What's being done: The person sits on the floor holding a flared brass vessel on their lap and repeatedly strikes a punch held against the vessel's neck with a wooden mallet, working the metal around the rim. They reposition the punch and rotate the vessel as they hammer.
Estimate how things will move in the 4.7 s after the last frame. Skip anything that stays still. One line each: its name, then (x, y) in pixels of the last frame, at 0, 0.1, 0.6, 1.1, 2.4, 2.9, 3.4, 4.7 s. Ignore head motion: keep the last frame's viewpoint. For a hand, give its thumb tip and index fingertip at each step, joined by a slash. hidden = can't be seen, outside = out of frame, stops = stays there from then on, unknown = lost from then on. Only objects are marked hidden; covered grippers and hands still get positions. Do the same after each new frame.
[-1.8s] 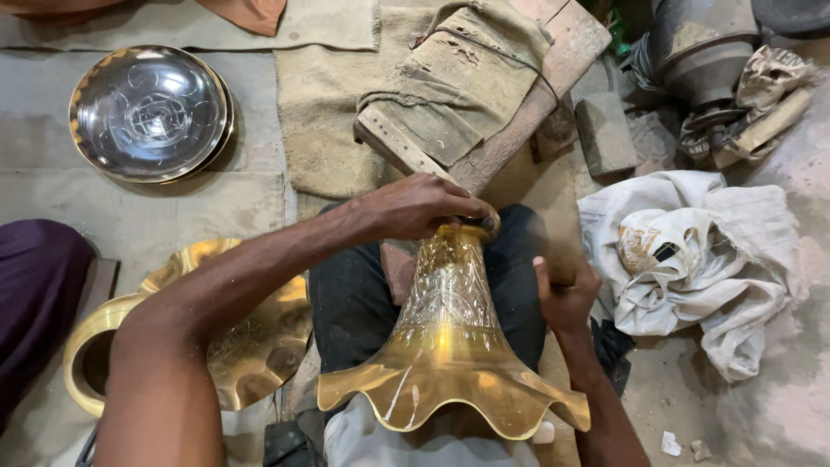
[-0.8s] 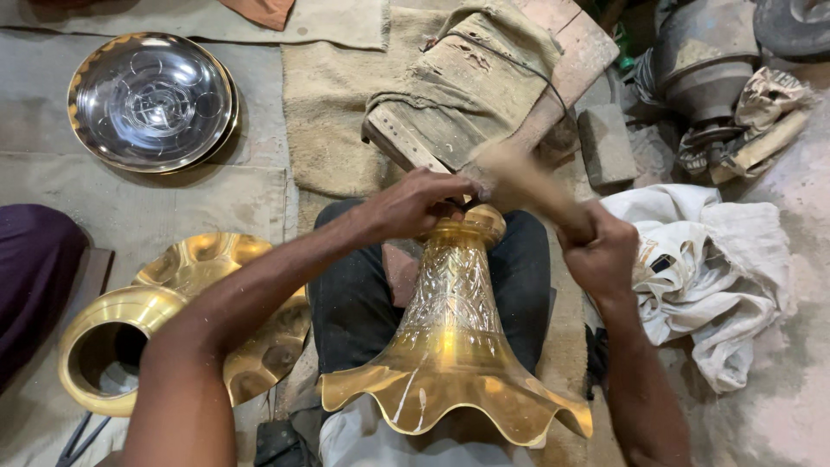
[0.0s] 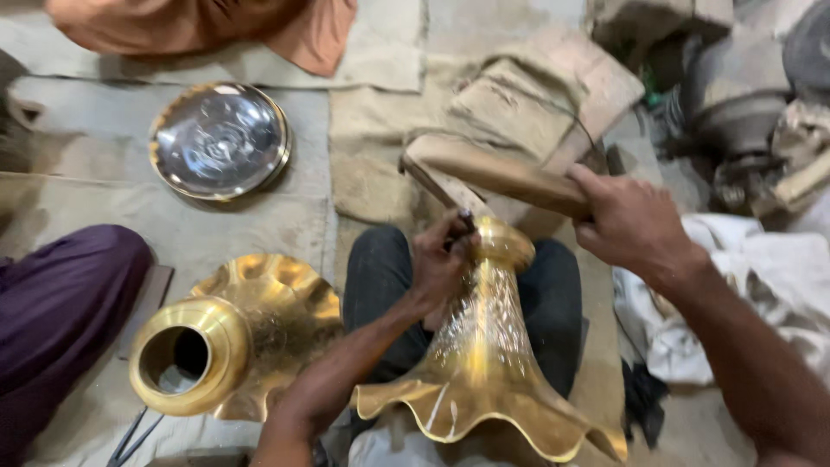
wooden stick mallet: (508, 176) (507, 202) (498, 208) (544, 195) (515, 202) (490, 192) (474, 196) (485, 175)
small dark metal punch: (459, 226) (452, 233) (451, 239) (482, 214) (466, 215) (439, 222) (431, 228) (421, 200)
left hand: (470, 234)/(472, 225) (469, 231)/(466, 223) (471, 234)/(470, 228) (486, 223)/(505, 209) (472, 220)/(483, 209) (458, 222)/(458, 211) (453, 229)/(447, 218) (437, 212)/(431, 197)
right hand: (579, 216)/(572, 184) (580, 213)/(572, 188) (573, 213)/(572, 194) (566, 229)/(589, 219) (571, 221)/(572, 208) (552, 206)/(549, 188) (541, 202)/(541, 185) (550, 183)/(547, 173)

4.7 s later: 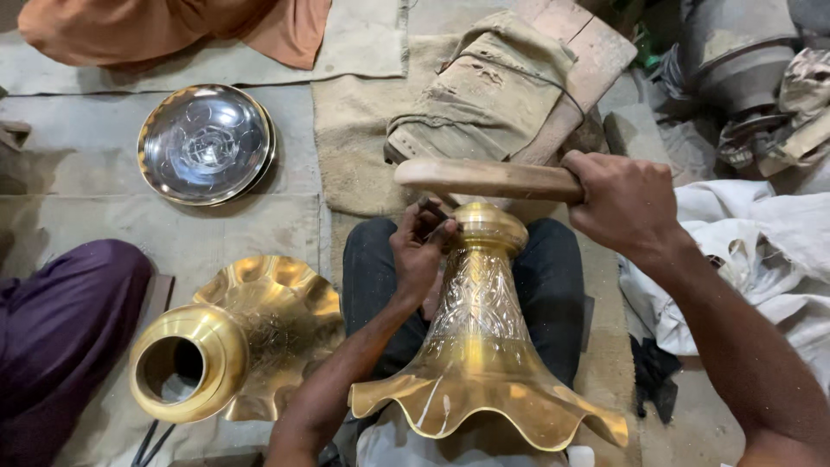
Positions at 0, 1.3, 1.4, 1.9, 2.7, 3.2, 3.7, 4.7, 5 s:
flared engraved brass vessel: (477, 340) (477, 340) (477, 340) (473, 337) (463, 327) (464, 327) (484, 346) stops
wooden stick mallet: (499, 180) (513, 220) (523, 231) (581, 290) (586, 308) (567, 285) (552, 253) (538, 200) (547, 191)
small dark metal punch: (432, 210) (452, 232) (449, 233) (342, 322) (326, 302) (387, 245) (452, 207) (486, 214) (488, 221)
left hand: (451, 222)/(442, 206) (461, 231)/(466, 222) (459, 233)/(468, 222) (357, 321)/(348, 303) (348, 310)/(336, 290) (400, 268)/(395, 241) (463, 228)/(462, 205) (479, 220)/(496, 202) (485, 230)/(501, 207)
right hand: (573, 186)/(569, 175) (578, 242)/(573, 219) (581, 264)/(577, 233) (546, 341)/(554, 331) (514, 339)/(522, 320) (531, 330)/(540, 320) (538, 298)/(552, 283) (589, 233)/(594, 222) (586, 216)/(590, 205)

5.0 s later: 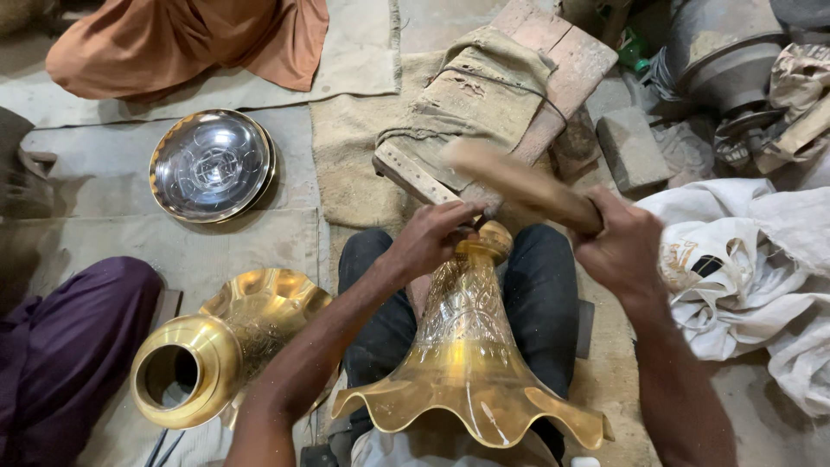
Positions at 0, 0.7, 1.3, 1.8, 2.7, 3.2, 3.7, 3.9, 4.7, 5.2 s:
wooden stick mallet: (529, 188) (587, 257) (572, 271) (606, 250) (529, 206) (502, 206) (558, 208) (620, 221) (562, 252) (580, 228)
small dark metal punch: (475, 223) (498, 234) (481, 227) (506, 233) (483, 221) (459, 239) (506, 225) (512, 230) (507, 234) (494, 233)
left hand: (473, 232)/(487, 208) (486, 245)/(507, 230) (474, 242)/(500, 226) (491, 234)/(516, 231) (481, 224)/(490, 211) (476, 239)/(476, 226) (500, 234)/(522, 221) (500, 239)/(524, 228) (496, 243)/(521, 232) (493, 239)/(509, 226)
right hand: (570, 211)/(574, 199) (554, 267)/(566, 267) (560, 280)/(581, 278) (585, 272)/(602, 270) (590, 226)/(589, 215) (566, 219)/(562, 197) (570, 269)/(594, 221) (585, 274)/(620, 236) (575, 307)/(610, 257) (586, 286)/(617, 227)

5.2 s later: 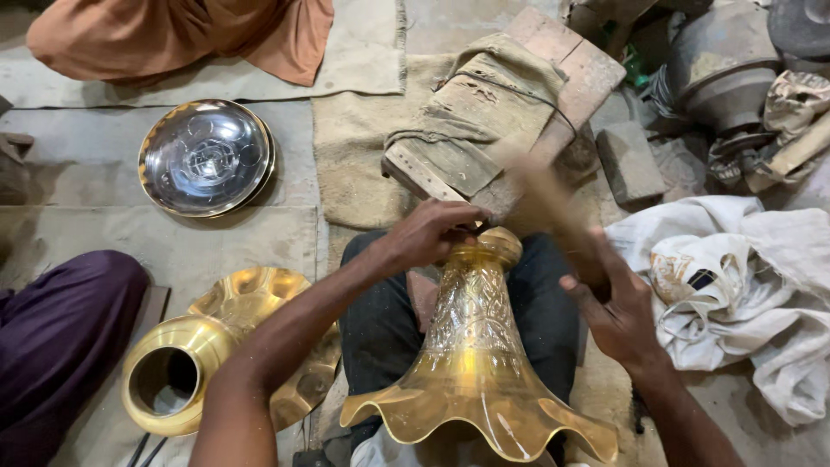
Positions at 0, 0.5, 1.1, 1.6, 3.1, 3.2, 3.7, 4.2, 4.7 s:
wooden stick mallet: (560, 223) (515, 184) (458, 201) (439, 189) (532, 260) (571, 253) (566, 266) (566, 231) (514, 210)
small dark metal punch: (475, 228) (461, 220) (437, 234) (442, 234) (475, 239) (481, 242) (477, 249) (475, 228) (464, 227)
left hand: (474, 235)/(490, 222) (461, 231)/(465, 216) (453, 242)/(448, 228) (457, 241)/(455, 232) (465, 247)/(486, 235) (467, 252)/(486, 239) (466, 259)/(479, 249) (471, 241)/(488, 225) (463, 236)/(471, 222)
right hand: (564, 282)/(596, 223) (550, 254)/(562, 179) (532, 260)/(514, 192) (516, 244)/(504, 185) (562, 314)/(581, 271) (570, 311)/(603, 269) (564, 322)/(595, 279) (573, 294)/(611, 248) (557, 262)/(566, 206)

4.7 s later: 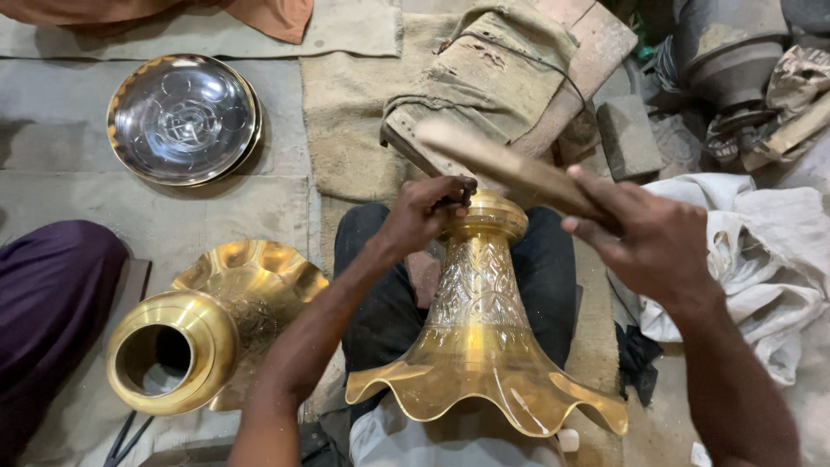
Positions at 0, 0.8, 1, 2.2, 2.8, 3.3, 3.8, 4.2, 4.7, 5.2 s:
wooden stick mallet: (521, 175) (446, 165) (454, 178) (522, 194) (514, 183) (483, 178) (438, 190) (434, 182) (457, 177) (512, 188)
small dark metal punch: (464, 195) (433, 210) (434, 213) (471, 207) (468, 205) (437, 217) (435, 229) (438, 219) (443, 216) (465, 210)
left hand: (464, 203)/(472, 189) (454, 214)/(449, 203) (453, 217)/(448, 204) (464, 216)/(478, 203) (463, 218)/(473, 205) (456, 216)/(455, 200) (458, 227)/(447, 215) (458, 220)/(450, 211) (465, 219)/(457, 200) (466, 221)/(474, 212)
right hand: (563, 229)/(575, 172) (526, 215)/(510, 155) (522, 218)/(505, 157) (582, 215)/(582, 196) (573, 212)/(571, 187) (559, 175)/(560, 166) (503, 178)/(502, 155) (498, 160)/(497, 132) (537, 174)/(545, 155) (584, 208)/(579, 184)

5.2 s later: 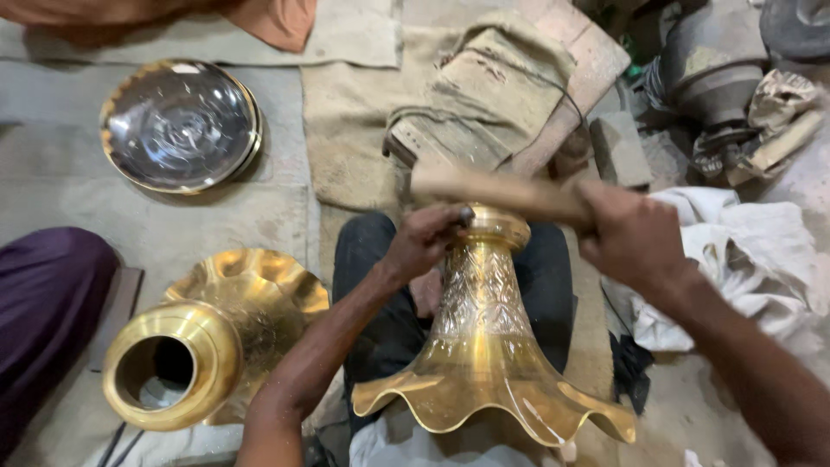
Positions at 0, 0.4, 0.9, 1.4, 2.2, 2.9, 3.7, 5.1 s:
wooden stick mallet: (508, 196) (555, 231) (594, 286) (567, 301) (600, 247) (583, 236) (542, 245) (578, 251)
small dark metal punch: (462, 218) (419, 211) (343, 315) (338, 275) (401, 205) (509, 218) (504, 227) (511, 223)
left hand: (463, 228)/(470, 220) (424, 220)/(426, 200) (356, 321)/(347, 304) (365, 293)/(349, 273) (415, 235)/(410, 206) (499, 229)/(523, 212) (500, 230)/(521, 221) (490, 224)/(518, 220)
right hand: (580, 217)/(575, 193) (570, 271)/(587, 257) (555, 336)/(564, 328) (505, 343)/(500, 329) (558, 297)/(566, 292) (567, 269)/(590, 265) (544, 283)/(559, 273) (549, 261)/(561, 266)

